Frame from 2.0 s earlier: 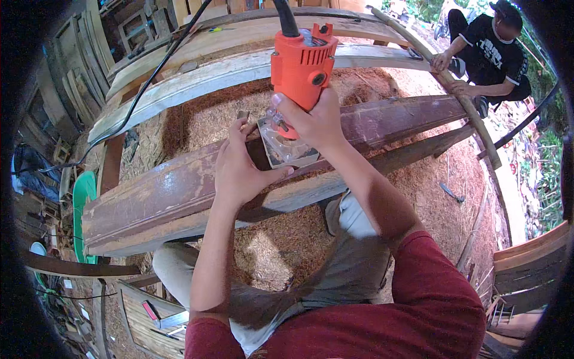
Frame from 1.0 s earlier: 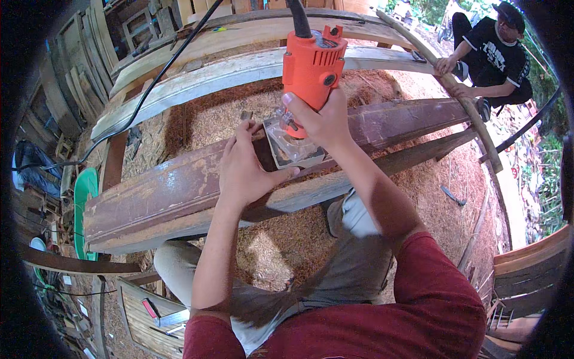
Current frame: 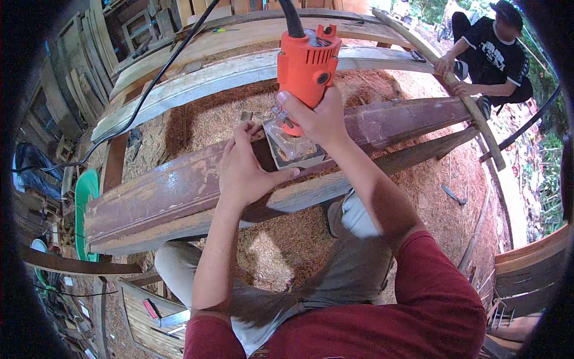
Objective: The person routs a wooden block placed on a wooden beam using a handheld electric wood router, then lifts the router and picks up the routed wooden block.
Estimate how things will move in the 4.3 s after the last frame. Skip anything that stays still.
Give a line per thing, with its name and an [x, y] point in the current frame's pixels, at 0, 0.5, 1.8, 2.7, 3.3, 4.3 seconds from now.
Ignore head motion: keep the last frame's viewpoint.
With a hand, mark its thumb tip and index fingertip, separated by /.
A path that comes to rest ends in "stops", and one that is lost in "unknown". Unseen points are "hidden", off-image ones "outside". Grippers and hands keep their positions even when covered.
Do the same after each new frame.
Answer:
orange electric wood router: [306, 83] [312, 83] [330, 90] [306, 92] stops
left hand: [292, 172]/[249, 123] [292, 172]/[252, 123] [287, 170]/[247, 126] [287, 172]/[252, 129] [285, 176]/[254, 137] [287, 173]/[255, 137]
right hand: [278, 100]/[290, 81] [284, 96]/[295, 79] [306, 97]/[309, 79] [280, 112]/[288, 88] [282, 110]/[289, 89] [280, 106]/[289, 86]

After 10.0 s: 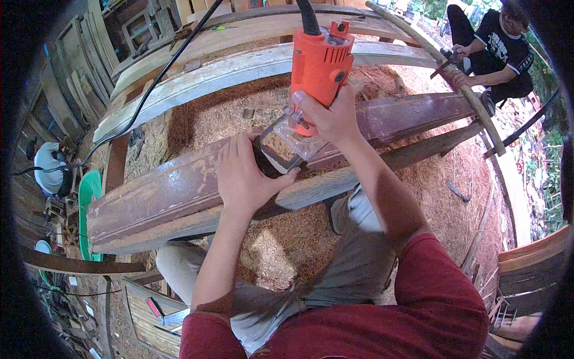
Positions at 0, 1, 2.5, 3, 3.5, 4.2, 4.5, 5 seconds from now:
orange electric wood router: [318, 83] [316, 81] [311, 77] [304, 76] [304, 79] [304, 75] [298, 77] [307, 77]
left hand: [287, 169]/[254, 138] [289, 170]/[253, 140] [288, 169]/[254, 138] [288, 170]/[244, 124] [288, 171]/[242, 123] stops
right hand: [291, 99]/[301, 76] [290, 98]/[298, 78] [286, 96]/[295, 77] [280, 98]/[289, 75] [280, 102]/[287, 78] [278, 95]/[288, 73] [276, 99]/[284, 74] [283, 96]/[292, 74]

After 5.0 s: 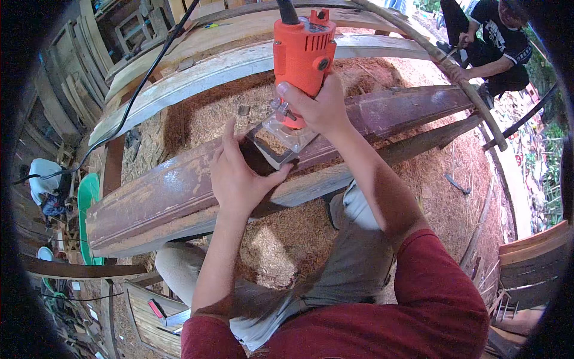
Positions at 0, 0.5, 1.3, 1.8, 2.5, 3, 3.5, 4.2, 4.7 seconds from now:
orange electric wood router: [301, 72] [296, 70] [297, 75] [300, 70] [293, 76] [303, 72] [289, 71] [300, 74] [294, 69]
right hand: [277, 92]/[286, 70] [271, 90]/[281, 69] [272, 96]/[281, 74] [275, 85]/[285, 66] [267, 96]/[276, 73] [276, 88]/[285, 69] [264, 92]/[273, 72] [273, 91]/[283, 70] [268, 86]/[278, 67]

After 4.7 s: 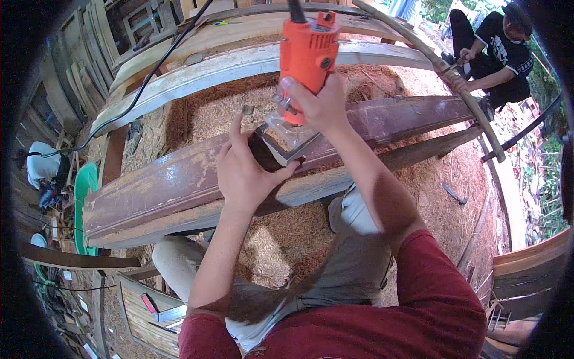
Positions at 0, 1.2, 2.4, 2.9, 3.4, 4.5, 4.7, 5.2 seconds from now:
orange electric wood router: [305, 71] [316, 72] [330, 71] [345, 93] [337, 136] [369, 114] [380, 100] [363, 81]
small dark hollowed wooden block: [275, 146] [275, 148] [272, 149] [310, 143] [310, 143] [310, 143] [310, 143] [283, 131]
left hand: [289, 165]/[238, 113] [289, 165]/[235, 115] [287, 165]/[238, 116] [253, 146]/[228, 110] [340, 124]/[299, 54] [309, 139]/[275, 70] [268, 163]/[236, 105] [236, 124]/[187, 81]
right hand: [279, 85]/[289, 68] [290, 87]/[298, 71] [306, 80]/[306, 67] [335, 94]/[325, 84] [314, 170]/[298, 127] [356, 136]/[344, 106] [368, 106]/[359, 88] [362, 65]/[349, 66]

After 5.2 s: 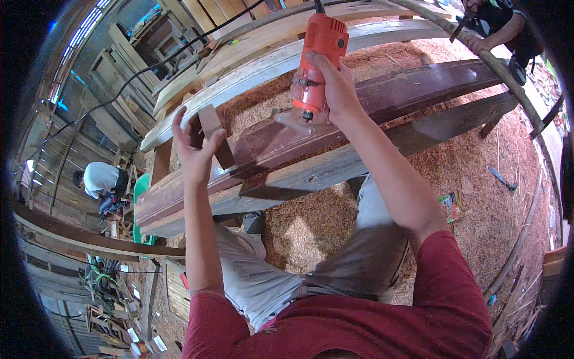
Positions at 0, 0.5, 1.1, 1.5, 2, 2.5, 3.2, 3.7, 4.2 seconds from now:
orange electric wood router: [319, 68] [292, 78] [280, 81] [279, 83] [278, 85] [277, 87] [271, 93] [264, 103] [270, 97]
small dark hollowed wooden block: [213, 135] [210, 147] [195, 149] [196, 161] [200, 157] [190, 160] [183, 189] [206, 170] [219, 141]
left hand: [222, 131]/[186, 108] [209, 142]/[195, 124] [204, 146]/[182, 123] [209, 163]/[192, 144] [210, 158]/[200, 141] [199, 158]/[186, 141] [197, 191]/[189, 168] [222, 174]/[214, 150] [233, 142]/[226, 122]
right hand: [307, 55]/[306, 59] [280, 62]/[282, 67] [267, 65]/[270, 71] [265, 66]/[267, 71] [263, 70]/[267, 75] [262, 72]/[265, 77] [254, 81]/[258, 84] [249, 88]/[252, 92] [255, 84]/[258, 87]

